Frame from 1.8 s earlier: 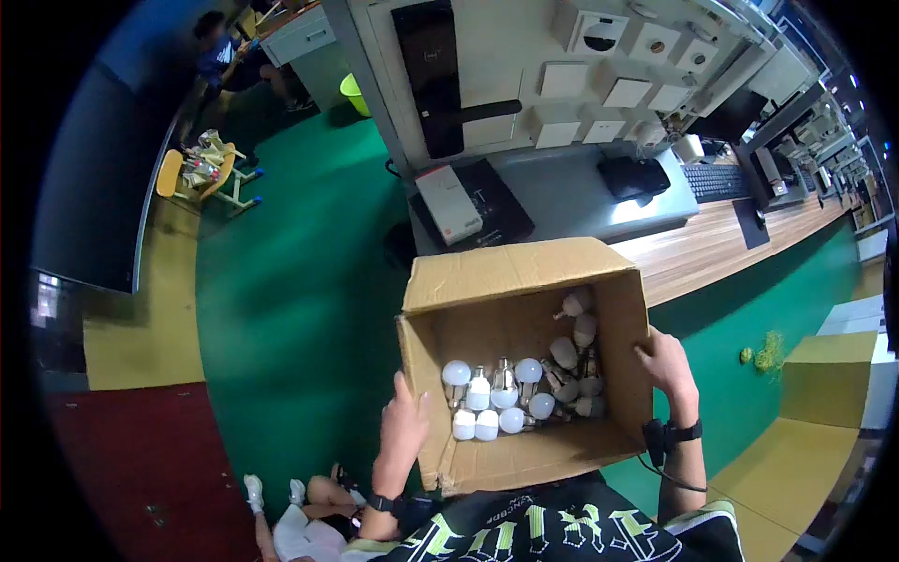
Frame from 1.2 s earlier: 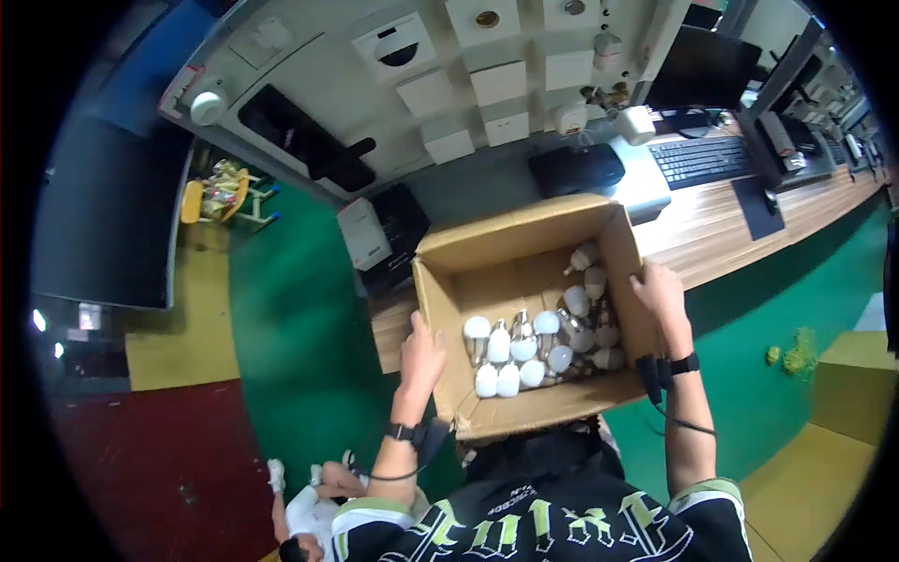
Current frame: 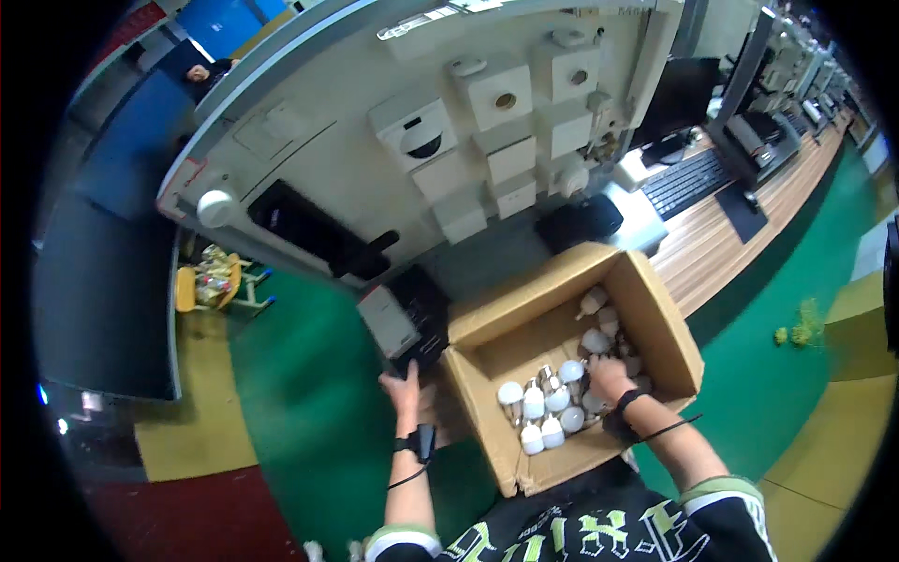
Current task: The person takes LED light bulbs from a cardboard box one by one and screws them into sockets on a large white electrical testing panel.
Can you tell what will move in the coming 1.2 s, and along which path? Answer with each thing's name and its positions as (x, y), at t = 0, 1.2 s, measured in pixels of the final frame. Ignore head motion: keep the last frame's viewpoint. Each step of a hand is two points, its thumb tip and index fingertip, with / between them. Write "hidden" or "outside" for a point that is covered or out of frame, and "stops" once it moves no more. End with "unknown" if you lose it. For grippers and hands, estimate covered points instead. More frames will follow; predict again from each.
left hand: (411, 362)/(390, 366) (413, 408)/(411, 410)
right hand: (595, 376)/(595, 366) (605, 106)/(622, 85)

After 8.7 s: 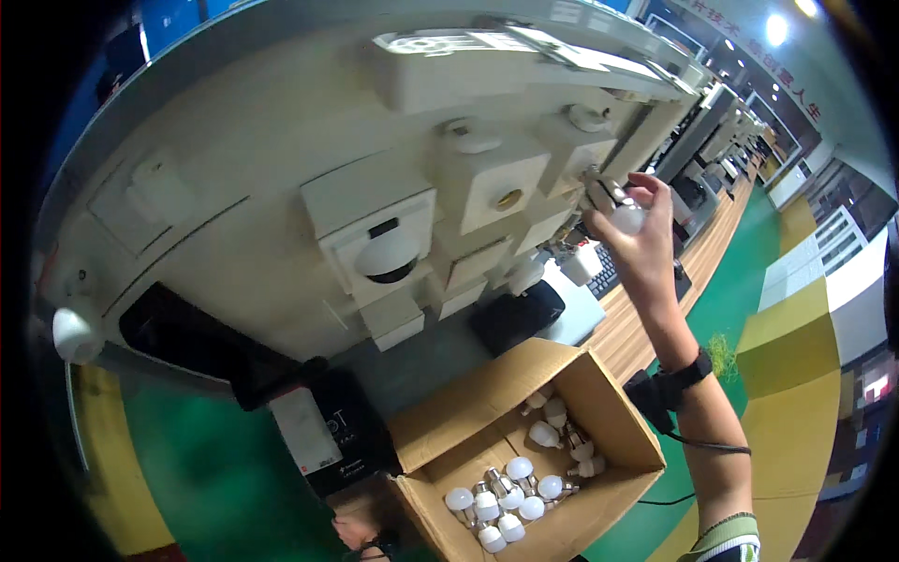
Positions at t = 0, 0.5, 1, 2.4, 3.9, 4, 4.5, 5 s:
round LED bulb with silver body: (615, 205) (613, 206) (611, 217) (612, 217) (618, 229) (618, 226) (619, 217) (600, 222)
right hand: (599, 208)/(625, 183) (609, 202)/(618, 186) (630, 192)/(597, 198) (617, 242)/(636, 188) (639, 242)/(631, 245) (642, 238)/(626, 249) (648, 220)/(624, 235) (622, 232)/(617, 238)

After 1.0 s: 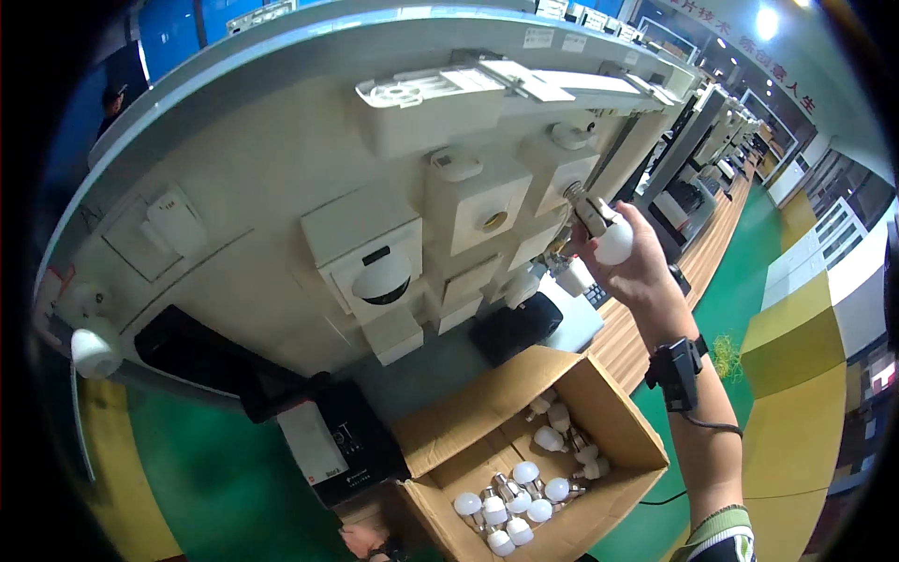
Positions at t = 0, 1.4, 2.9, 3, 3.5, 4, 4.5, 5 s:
left hand: (343, 525)/(341, 528) (563, 202)/(591, 209) (609, 220)/(612, 211) (615, 217)/(615, 213) (591, 205)/(609, 203) (574, 209)/(588, 214) (567, 204)/(589, 203) (584, 204)/(598, 202)
right hand: (618, 202)/(588, 210) (604, 251)/(622, 199) (627, 250)/(621, 253) (629, 246)/(617, 258) (634, 229)/(614, 244) (610, 241)/(608, 247) (620, 234)/(589, 259) (618, 234)/(624, 246)

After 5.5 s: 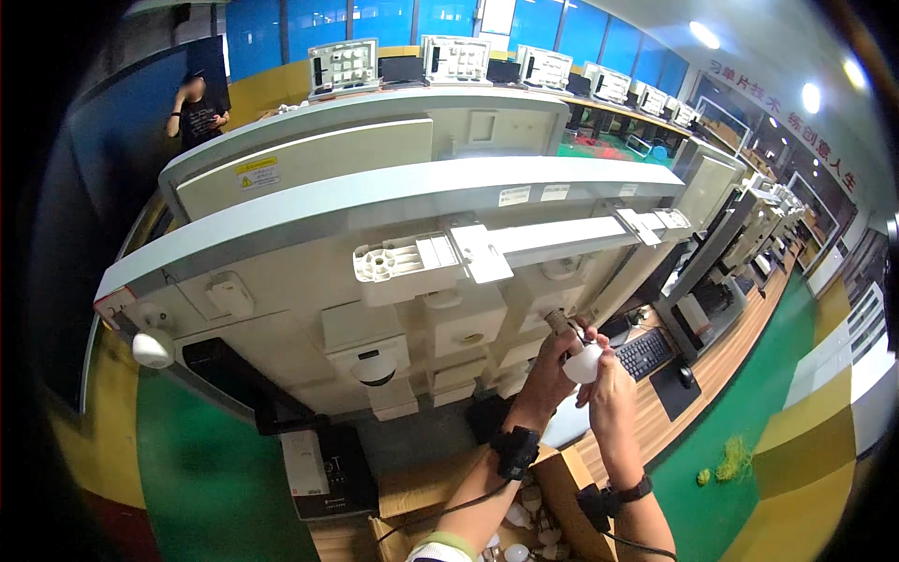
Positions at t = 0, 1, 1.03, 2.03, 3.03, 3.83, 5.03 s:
round LED bulb with silver body: (577, 351) (573, 352) (572, 353) (582, 343) (563, 347) outside (497, 429)
left hand: (580, 336)/(586, 335) (562, 326)/(580, 327) (558, 325)/(579, 324) (570, 324)/(588, 321) (560, 320)/(584, 323) (409, 557)/outside (484, 455)/(476, 430)
right hand: (603, 354)/(586, 369) (581, 366)/(589, 366) (580, 365)/(587, 367) (582, 370)/(605, 350) (600, 354)/(581, 376) (568, 515)/(565, 521) (490, 465)/(506, 419)

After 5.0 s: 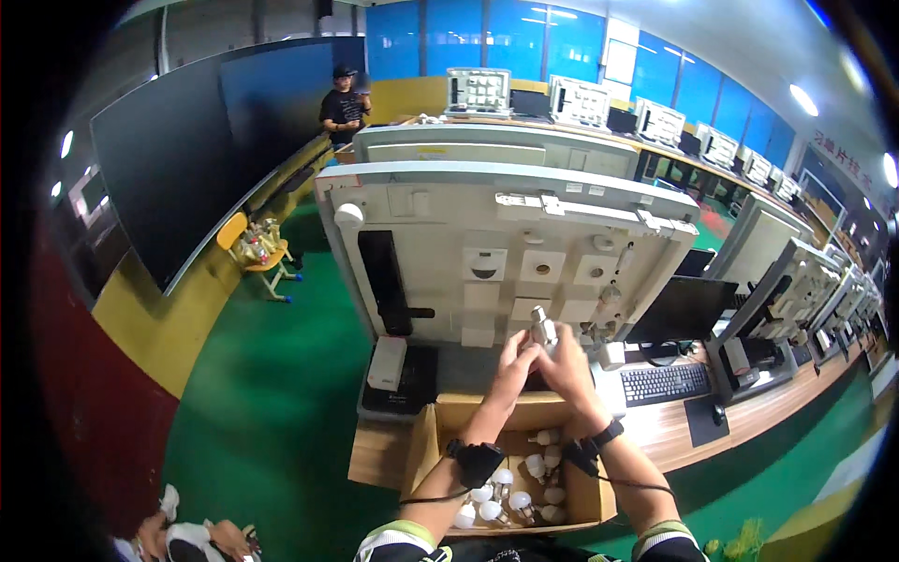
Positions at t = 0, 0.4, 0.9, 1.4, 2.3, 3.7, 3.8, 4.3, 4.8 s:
round LED bulb with silver body: (542, 330) (550, 285) (542, 292) (542, 293) (545, 286) (531, 288) (545, 285) (535, 289) (547, 288)
left hand: (529, 346)/(529, 335) (497, 381)/(501, 382) (532, 307)/(541, 313) (529, 282)/(538, 288) (536, 267)/(549, 273) (527, 266)/(540, 273) (534, 262)/(544, 268) (535, 260)/(545, 270) (487, 364)/(491, 377)
right hand: (531, 348)/(549, 325) (539, 294)/(562, 285) (554, 280)/(546, 295) (544, 286)/(550, 292) (538, 291)/(546, 292) (518, 458)/(520, 465) (529, 455)/(531, 461) (506, 462)/(516, 461) (454, 487)/(462, 481)

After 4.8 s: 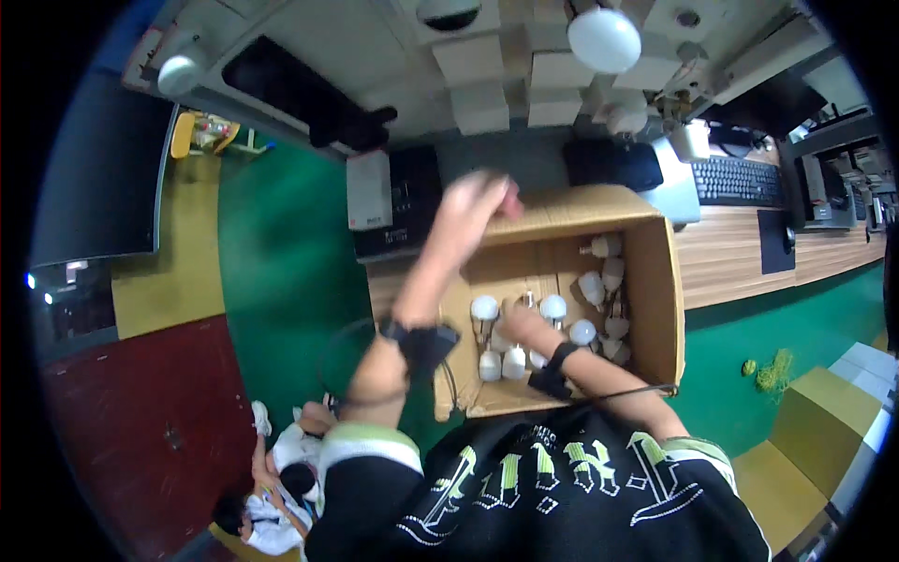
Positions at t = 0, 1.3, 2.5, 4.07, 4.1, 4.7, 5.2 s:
white cylindrical LED bulb: (501, 334) (697, 47) (710, 58) (705, 53) (704, 51) (713, 53) (705, 54)
left hand: (505, 178)/(516, 195) (476, 269)/(465, 284) (475, 267)/(468, 285) (452, 258)/(444, 277) stops
right hand: (498, 323)/(507, 309) (679, 47)/(711, 47) (705, 44)/(705, 66) (705, 35)/(713, 52) (699, 36)/(711, 51) (695, 57)/(733, 58) (703, 40)/(701, 62)

